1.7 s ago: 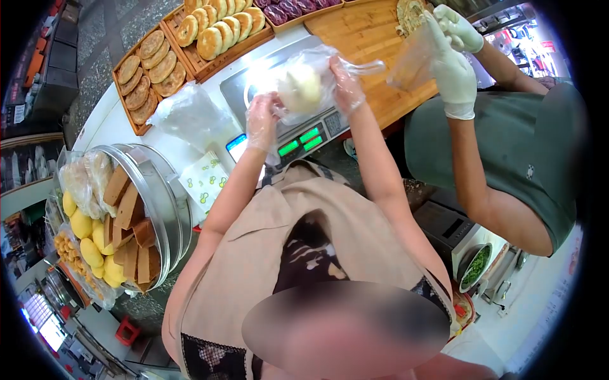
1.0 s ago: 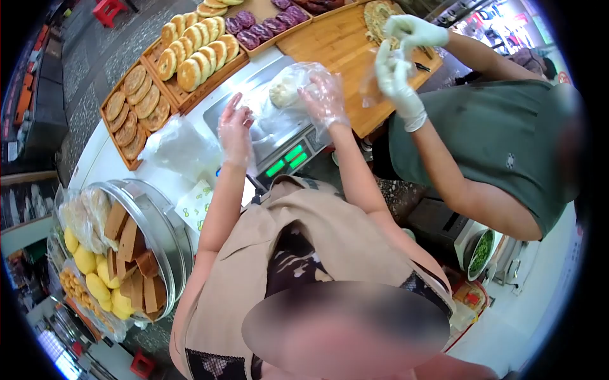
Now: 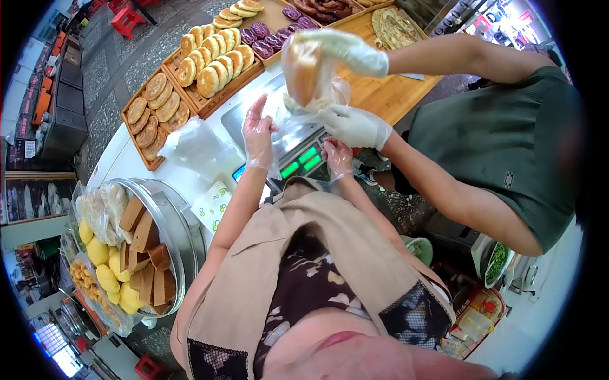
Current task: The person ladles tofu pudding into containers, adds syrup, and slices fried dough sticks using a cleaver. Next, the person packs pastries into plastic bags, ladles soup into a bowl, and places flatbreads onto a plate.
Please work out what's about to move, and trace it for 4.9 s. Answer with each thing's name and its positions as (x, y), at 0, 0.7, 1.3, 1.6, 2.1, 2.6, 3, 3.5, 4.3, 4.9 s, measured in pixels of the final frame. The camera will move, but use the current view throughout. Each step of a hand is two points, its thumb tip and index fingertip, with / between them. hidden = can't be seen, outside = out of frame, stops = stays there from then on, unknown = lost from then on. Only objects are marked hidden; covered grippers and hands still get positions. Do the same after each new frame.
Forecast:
clear plastic bag of buns and pastry: (312, 104) (312, 104) (295, 110) (261, 109) (160, 70) (98, 153) (115, 168) stops
left hand: (270, 118)/(264, 98) (277, 114)/(274, 98) (282, 112)/(281, 102) (287, 100)/(280, 99) (104, 70)/(98, 76) (85, 134)/(83, 138) (107, 158)/(101, 159) (146, 169)/(133, 150) (143, 183)/(132, 157) (190, 191)/(183, 176)
right hand: (325, 142)/(324, 141) (328, 121)/(347, 109) (296, 85)/(291, 86) (290, 103)/(290, 99) (331, 101)/(331, 103) (297, 118)/(303, 123) (297, 122)/(303, 127) (283, 136)/(287, 138) (263, 148)/(268, 148) (239, 132)/(245, 133)

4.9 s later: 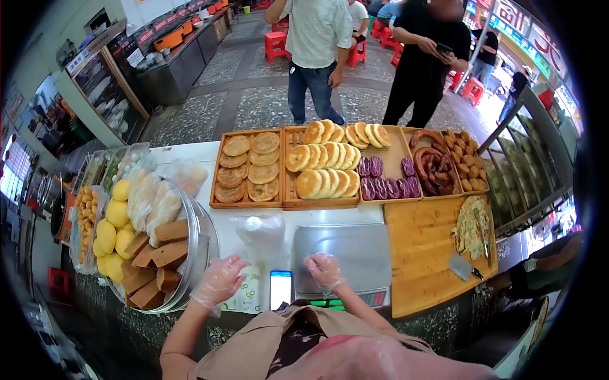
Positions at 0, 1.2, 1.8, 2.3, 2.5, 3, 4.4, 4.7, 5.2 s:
large steel pot lid: hidden hidden (44, 191) (44, 191) (44, 191) (46, 188) (46, 190) (49, 190) (34, 219)
left hand: (242, 278)/(244, 264) (108, 352)/(106, 348) (84, 346)/(85, 346) (41, 277)/(41, 275) (33, 245)/(32, 243) (41, 238)/(42, 237) (44, 210)/(44, 212) (37, 208)/(38, 210) (40, 220)/(43, 220)
right hand: (308, 261)/(311, 263) (114, 353)/(119, 352) (54, 300)/(56, 298) (39, 257)/(40, 256) (34, 219)/(35, 219) (43, 184)/(45, 181) (43, 190)/(44, 190) (46, 187)/(48, 187) (31, 216)/(33, 217)

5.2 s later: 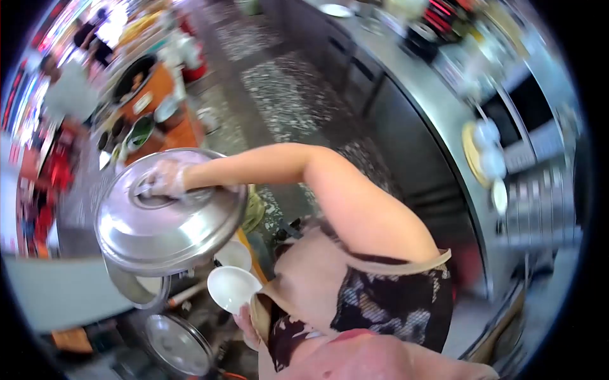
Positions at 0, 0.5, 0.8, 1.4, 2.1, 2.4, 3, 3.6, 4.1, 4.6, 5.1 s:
large steel pot lid: (171, 207) (407, 108) (432, 111) hidden hidden hidden hidden hidden hidden hidden hidden
white bowl: (234, 289) (284, 203) (332, 146) (274, 236) (267, 314) (233, 314) (207, 309) (186, 298) (178, 293) (175, 291) (174, 285)
long steel ladle: hidden hidden hidden hidden (142, 251) (145, 249) (136, 258) (136, 256) (131, 251) stops
left hand: (241, 303)/(236, 294) (280, 224)/(272, 213) (328, 169)/(316, 161) (291, 249)/(280, 249) (288, 305)/(287, 308) (255, 308)/(256, 312) (232, 305)/(232, 311) (211, 301)/(210, 308) (201, 300)/(200, 305) (199, 299)/(197, 303) (196, 297)/(194, 297)
right hand: (151, 196)/(152, 189) (407, 101)/(409, 96) (433, 109)/(434, 104) (265, 164)/(263, 162) (208, 293)/(209, 295) (144, 240)/(143, 235) (136, 246)/(135, 240) (143, 225)/(150, 217) (144, 226)/(153, 217) (143, 226)/(150, 220) (142, 223)/(147, 221)

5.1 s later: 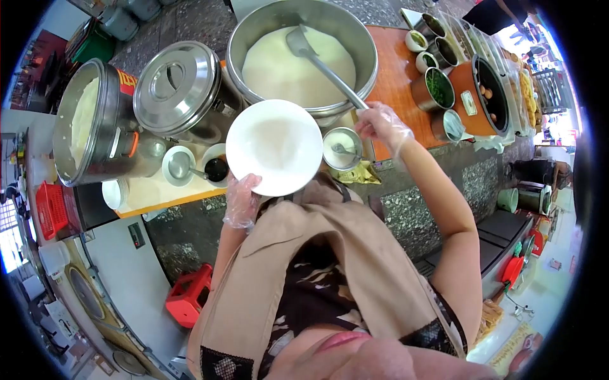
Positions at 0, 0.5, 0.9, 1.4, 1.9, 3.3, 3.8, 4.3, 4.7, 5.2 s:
white bowl: (274, 147) (270, 154) (260, 157) (254, 152) (235, 106) (420, 52) (398, 47) (378, 40) stops
long steel ladle: (326, 70) (338, 60) (347, 65) (334, 73) (324, 67) (464, 94) (429, 76) (417, 64) stops
left hand: (255, 176)/(251, 157) (256, 183)/(249, 163) (251, 187)/(244, 165) (245, 182)/(242, 163) (215, 142)/(215, 122) (410, 65)/(404, 58) (392, 61)/(381, 52) (377, 55)/(368, 47) (376, 54)/(367, 50) (383, 113)/(372, 108)
right hand: (362, 112)/(361, 114) (381, 99)/(380, 93) (383, 103)/(391, 106) (371, 96)/(385, 101) (370, 116)/(381, 127) (488, 168)/(490, 175) (452, 124)/(452, 129) (440, 106)/(441, 111) stops

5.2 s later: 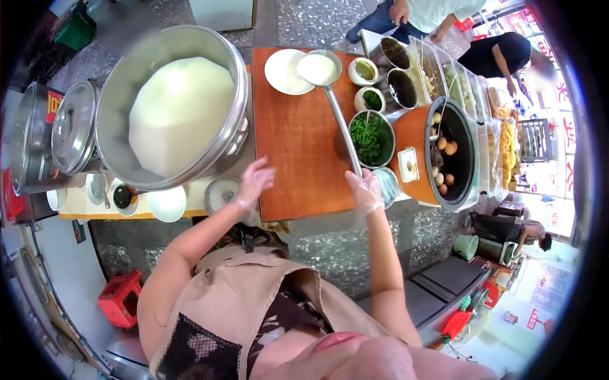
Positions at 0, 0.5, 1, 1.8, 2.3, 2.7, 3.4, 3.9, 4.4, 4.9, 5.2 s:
long steel ladle: (335, 106) (332, 111) (323, 118) (325, 102) (316, 114) (164, 201) (184, 194) (201, 183) stops
small metal sugar spoon: (233, 200) (233, 200) (233, 200) (233, 200) (233, 200) (233, 200) (233, 200) (233, 200) (222, 206) (242, 203) (280, 145)
left hand: (268, 171)/(263, 160) (226, 209)/(226, 196) (189, 217)/(188, 201) (180, 230)/(181, 216) (176, 235)/(177, 221) (159, 244)/(161, 237) (172, 225)/(174, 221) (178, 227)/(180, 224) (173, 229)/(174, 224) (182, 226)/(183, 219) (197, 217)/(198, 212)
right hand: (347, 173)/(353, 178) (336, 175)/(345, 178) (320, 176)/(331, 180) (326, 177)/(337, 180) (318, 199)/(326, 203) (241, 268)/(254, 263) (240, 188)/(245, 173) (240, 202)/(249, 202) (232, 202)/(230, 207) (257, 198)/(253, 201) (298, 141)/(296, 144)

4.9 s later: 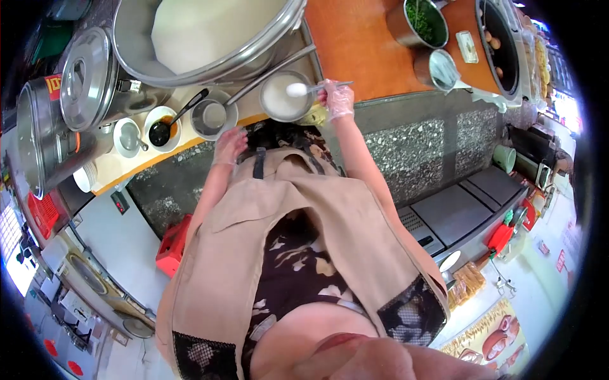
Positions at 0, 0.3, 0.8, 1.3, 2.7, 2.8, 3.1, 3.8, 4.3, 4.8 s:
small metal sugar spoon: (308, 89) (346, 17) outside outside hidden hidden hidden hidden hidden hidden
left hand: (240, 133)/(238, 127) (258, 116)/(256, 113) (257, 139)/(253, 136) (258, 134)/(255, 132) (464, 187)/(467, 184) (479, 190)/(480, 187) (500, 167)/(500, 163) (548, 95)/(546, 87) (545, 81)/(544, 77) (550, 108)/(551, 106)
right hand: (326, 80)/(322, 84) (368, 11)/(366, 13) outside outside (468, 180)/(461, 174) (485, 189)/(480, 183) (507, 166)/(504, 163) (535, 168)/(534, 166) (553, 130)/(552, 128) (544, 114)/(543, 114)

